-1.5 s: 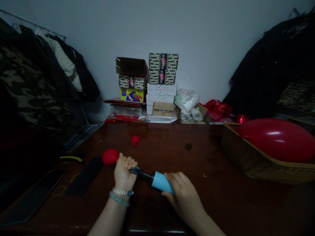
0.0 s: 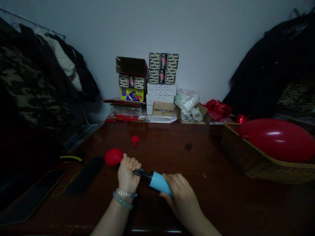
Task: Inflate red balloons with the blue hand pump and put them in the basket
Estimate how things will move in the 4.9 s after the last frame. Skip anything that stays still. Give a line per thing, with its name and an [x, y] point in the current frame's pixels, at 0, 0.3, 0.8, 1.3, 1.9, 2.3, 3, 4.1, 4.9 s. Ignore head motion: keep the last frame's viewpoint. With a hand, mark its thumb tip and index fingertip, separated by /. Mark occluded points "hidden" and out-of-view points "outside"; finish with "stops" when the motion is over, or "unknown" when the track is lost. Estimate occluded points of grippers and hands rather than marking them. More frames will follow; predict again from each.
small red balloon: [114, 157] [104, 157] [112, 158] [109, 157] [110, 157] [114, 157] [108, 156] [108, 156] [103, 157]
left hand: [129, 153]/[127, 166] [119, 151]/[118, 164] [128, 153]/[125, 166] [124, 151]/[122, 165] [124, 151]/[123, 166] [128, 152]/[128, 167] [121, 151]/[121, 165] [122, 152]/[119, 165] [118, 151]/[116, 164]

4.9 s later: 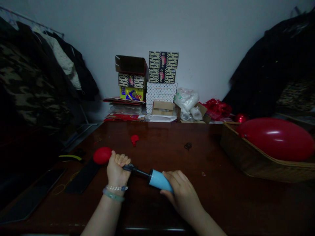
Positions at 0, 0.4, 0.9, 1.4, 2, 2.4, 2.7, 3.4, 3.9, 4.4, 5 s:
small red balloon: [102, 155] [104, 155] [116, 154] [100, 155] [114, 154] [100, 155] [110, 155] [100, 156] [110, 157] [107, 156] [104, 157]
left hand: [117, 150]/[115, 163] [118, 150]/[116, 164] [130, 152]/[126, 165] [117, 150]/[113, 163] [128, 151]/[126, 165] [116, 150]/[113, 163] [123, 151]/[121, 164] [115, 150]/[114, 162] [123, 151]/[123, 165] [121, 150]/[121, 164] [119, 151]/[117, 164]

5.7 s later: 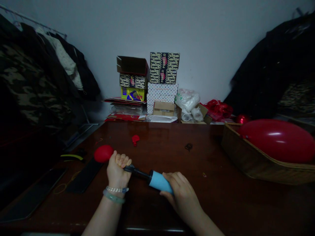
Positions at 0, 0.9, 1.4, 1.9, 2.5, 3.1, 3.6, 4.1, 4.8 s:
small red balloon: [104, 153] [118, 154] [101, 150] [118, 150] [99, 156] [115, 151] [102, 157] [116, 155] [104, 157]
left hand: [119, 150]/[116, 163] [130, 151]/[128, 165] [117, 150]/[114, 163] [132, 151]/[129, 166] [113, 148]/[112, 160] [128, 149]/[127, 165] [117, 150]/[115, 162] [130, 151]/[128, 165] [118, 150]/[116, 163]
right hand: [163, 191]/[163, 174] [162, 194]/[161, 177] [167, 187]/[165, 171] [163, 192]/[162, 176] [167, 188]/[165, 171] [163, 192]/[161, 175] [169, 188]/[167, 171] [166, 192]/[163, 176] [168, 188]/[167, 172]

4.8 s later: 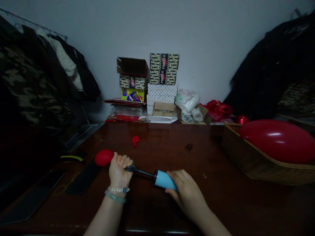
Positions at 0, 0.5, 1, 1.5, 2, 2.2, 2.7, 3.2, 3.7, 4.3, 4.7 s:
small red balloon: [104, 158] [117, 157] [101, 158] [113, 155] [110, 156] [103, 157] [114, 157] [109, 156] [107, 155] [107, 157] [102, 158]
left hand: [119, 152]/[117, 164] [131, 153]/[129, 166] [118, 151]/[115, 163] [129, 152]/[126, 165] [125, 150]/[122, 164] [120, 151]/[116, 163] [130, 153]/[126, 166] [123, 149]/[122, 164] [122, 151]/[120, 164] [122, 151]/[119, 164] [118, 152]/[115, 164]

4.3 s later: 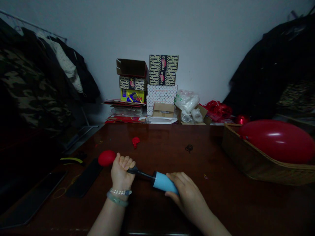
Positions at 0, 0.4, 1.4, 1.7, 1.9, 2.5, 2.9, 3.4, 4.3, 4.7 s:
small red balloon: [107, 159] [102, 160] [103, 161] [107, 162] [115, 160] [103, 160] [106, 161] [114, 159] [118, 158] [102, 158]
left hand: [123, 153]/[119, 166] [118, 154]/[115, 166] [120, 154]/[116, 166] [123, 154]/[120, 167] [130, 155]/[127, 168] [121, 154]/[117, 166] [123, 155]/[119, 167] [131, 154]/[127, 167] [133, 155]/[130, 168] [121, 153]/[117, 166]
right hand: [168, 193]/[167, 175] [173, 188]/[170, 173] [172, 190]/[169, 173] [173, 188]/[170, 173] [170, 191]/[167, 176] [171, 191]/[169, 174] [173, 188]/[170, 174] [167, 193]/[166, 178] [166, 193]/[166, 179] [168, 191]/[167, 175]

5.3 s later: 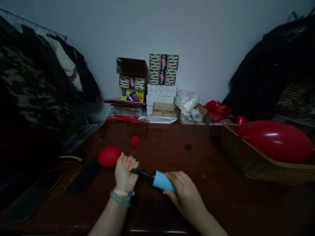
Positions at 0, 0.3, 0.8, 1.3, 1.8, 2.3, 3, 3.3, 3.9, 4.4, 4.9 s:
small red balloon: [109, 157] [113, 156] [99, 158] [116, 156] [99, 157] [110, 156] [98, 160] [101, 160] [110, 157] [98, 156] [116, 156]
left hand: [127, 153]/[123, 166] [130, 153]/[127, 166] [118, 152]/[113, 164] [132, 154]/[127, 167] [119, 152]/[114, 164] [129, 153]/[124, 166] [117, 153]/[112, 164] [120, 152]/[115, 164] [128, 152]/[124, 165] [118, 152]/[113, 163] [132, 153]/[128, 166]

